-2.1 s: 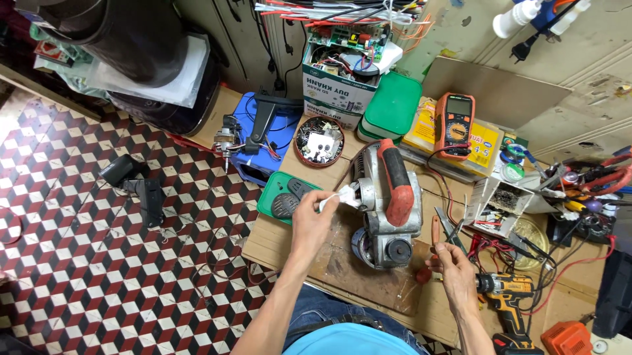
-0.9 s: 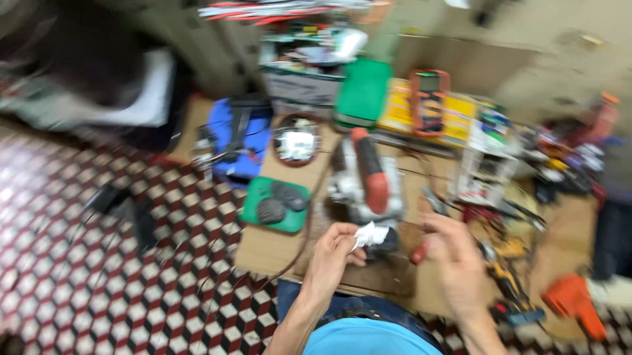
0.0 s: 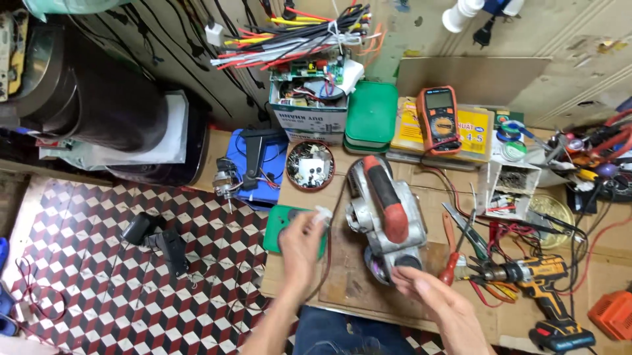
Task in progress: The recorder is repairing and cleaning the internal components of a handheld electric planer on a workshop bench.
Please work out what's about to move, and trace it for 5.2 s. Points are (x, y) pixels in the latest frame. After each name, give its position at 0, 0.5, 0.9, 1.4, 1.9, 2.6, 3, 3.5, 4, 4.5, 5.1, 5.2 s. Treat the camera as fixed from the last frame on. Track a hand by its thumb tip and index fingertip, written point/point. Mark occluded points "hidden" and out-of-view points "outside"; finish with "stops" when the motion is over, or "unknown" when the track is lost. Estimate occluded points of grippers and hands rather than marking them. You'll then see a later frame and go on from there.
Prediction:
electric planer with red handle: (387, 215) (387, 215) (387, 215) (389, 225) (393, 231) (393, 227) (391, 228) (384, 229) (379, 217) (380, 236) (415, 275) (423, 272)
crumpled white tissue: (322, 215) (311, 152) (316, 147) stops
left hand: (324, 222)/(322, 214) (305, 155)/(308, 146) (305, 189)/(310, 193) (382, 298)/(382, 275) (393, 273)/(369, 241) (410, 202)/(418, 180) (415, 202)/(407, 179) (303, 277)/(314, 276) (301, 271)/(306, 265) (325, 242)/(335, 238) (378, 214)/(385, 198) (378, 218)/(383, 207)

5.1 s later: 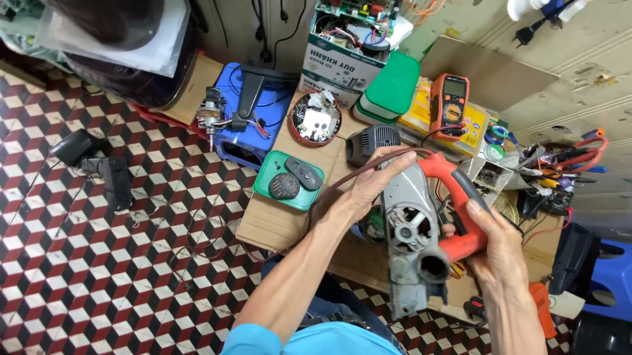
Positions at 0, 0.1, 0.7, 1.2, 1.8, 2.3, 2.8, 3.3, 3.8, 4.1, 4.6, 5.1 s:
electric planer with red handle: (421, 225) (426, 224) (397, 216) (393, 217) (404, 214) stops
small dark carbon brush: hidden hidden hidden hidden hidden hidden hidden hidden (315, 189) (332, 205) (344, 213) (346, 214)
left hand: (409, 160)/(406, 152) (407, 164)/(402, 160) (354, 197)/(340, 195) (353, 208)/(335, 202) (325, 230)/(327, 241) (275, 170)/(272, 158) (281, 170)/(286, 160) (281, 168)/(284, 163) (309, 190)/(311, 186) (324, 209)/(327, 203) (339, 220)/(338, 208) (340, 219)/(338, 210)
right hand: (472, 206)/(464, 198) (465, 194)/(459, 189) (397, 176)/(393, 180) (398, 178)/(397, 176) (466, 229)/(462, 219) (354, 257)/(357, 243) (340, 257)/(343, 244) (329, 256)/(334, 244) (325, 243)/(325, 236) (339, 237)/(336, 227) (345, 229)/(344, 219) (348, 229)/(345, 217)

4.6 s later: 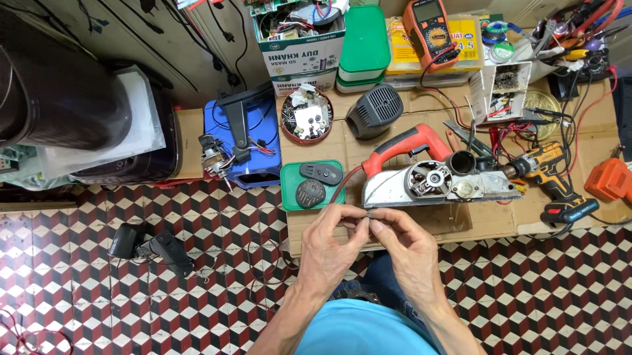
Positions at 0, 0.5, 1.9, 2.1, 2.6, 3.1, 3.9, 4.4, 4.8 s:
crumpled white tissue: (303, 95) (303, 95) (303, 95) (291, 96) (281, 93) (308, 174) (380, 208) (438, 230) (424, 238)
small dark carbon brush: (368, 213) (371, 213) hidden (284, 221) hidden hidden hidden (414, 188) (418, 186)
left hand: (367, 225)/(359, 214) (367, 222)/(361, 212) (273, 209)/(275, 206) (282, 226)/(286, 224) (261, 182)/(264, 177) (310, 187)/(312, 183) (378, 223)/(380, 223) (414, 192)/(409, 189) (417, 189)/(411, 186)
right hand: (377, 227)/(371, 216) (379, 226)/(371, 215) (289, 125)/(287, 128) (294, 105)/(295, 100) (294, 98)/(302, 97) (317, 183)/(310, 178) (391, 212)/(392, 206) (452, 223)/(448, 222) (437, 232)/(434, 230)

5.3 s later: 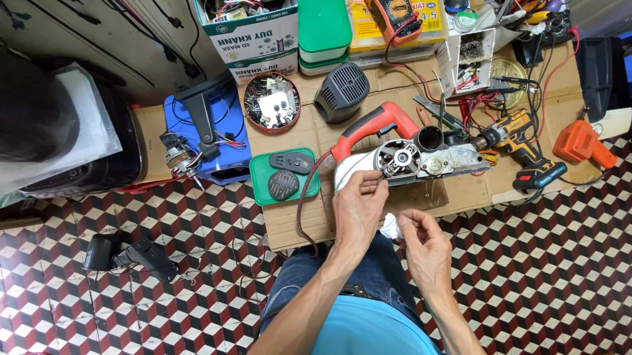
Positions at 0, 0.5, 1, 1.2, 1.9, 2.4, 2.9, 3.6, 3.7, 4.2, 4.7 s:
left hand: (384, 181)/(377, 174) (381, 184)/(379, 176) (382, 184)/(374, 173) (380, 184)/(373, 172) (382, 186)/(373, 166) (380, 185)/(370, 165) (383, 185)/(372, 166) (383, 183)/(373, 165) (383, 183)/(373, 166) (381, 182)/(369, 164) (378, 183)/(367, 163)
right hand: (402, 221)/(400, 217) (399, 220)/(397, 215) (398, 219)/(396, 215) (398, 219)/(395, 215) (397, 218)/(394, 215) (396, 217)/(392, 214) (390, 214)/(392, 189) (390, 215)/(394, 192) stops

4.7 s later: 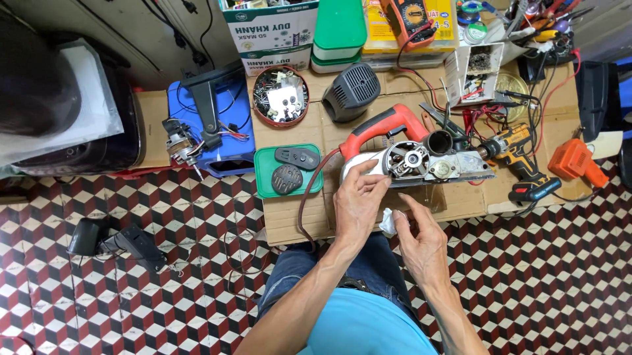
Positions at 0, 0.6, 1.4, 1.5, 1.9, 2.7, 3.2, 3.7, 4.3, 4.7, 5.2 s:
crumpled white tissue: (387, 222) (385, 223) (386, 223) (386, 224) (386, 226) (387, 225) (388, 223) (394, 217) (404, 225) (412, 230) (337, 122)
left hand: (387, 182)/(376, 162) (386, 186)/(375, 169) (389, 186)/(379, 171) (390, 185)/(380, 171) (391, 184)/(388, 175) (391, 183)/(387, 174) (393, 184)/(389, 177) (389, 183)/(385, 176) (381, 189)/(378, 178) (381, 186)/(373, 175) (382, 191)/(371, 177)
right hand: (397, 217)/(401, 195) (393, 214)/(399, 194) (391, 214)/(397, 194) (391, 214)/(396, 194) (390, 215)/(396, 195) (391, 215)/(398, 195) (393, 213)/(398, 193) (401, 210)/(407, 189) (410, 216)/(410, 194) (418, 223)/(417, 200) (344, 120)/(345, 113)

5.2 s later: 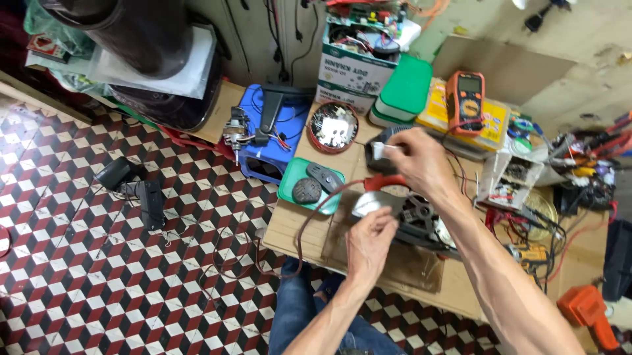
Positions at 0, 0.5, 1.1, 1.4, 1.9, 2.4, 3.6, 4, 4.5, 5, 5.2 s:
electric planer with red handle: (417, 215) (417, 215) (417, 215) (417, 215) (424, 209) (425, 210) (421, 212) (390, 187) (356, 174) (381, 191) (380, 193)
crumpled white tissue: (381, 151) (332, 108) (345, 105) stops
left hand: (395, 223)/(390, 208) (392, 221)/(390, 212) (402, 229)/(400, 216) (403, 222)/(399, 209) (398, 220)/(395, 205) (391, 221)/(391, 203) (381, 216)/(374, 206) (371, 205)/(338, 174) (374, 176)/(335, 162) (405, 197)/(372, 171) (404, 204)/(374, 172)
right hand: (388, 151)/(392, 146) (334, 118)/(336, 102) (461, 226)/(456, 220) (449, 227)/(450, 219) (443, 223)/(444, 196) (411, 228)/(410, 206) (409, 231)/(407, 219) (399, 228)/(402, 213) (372, 203)/(377, 190) (389, 218)/(394, 208) (390, 223)/(399, 213)

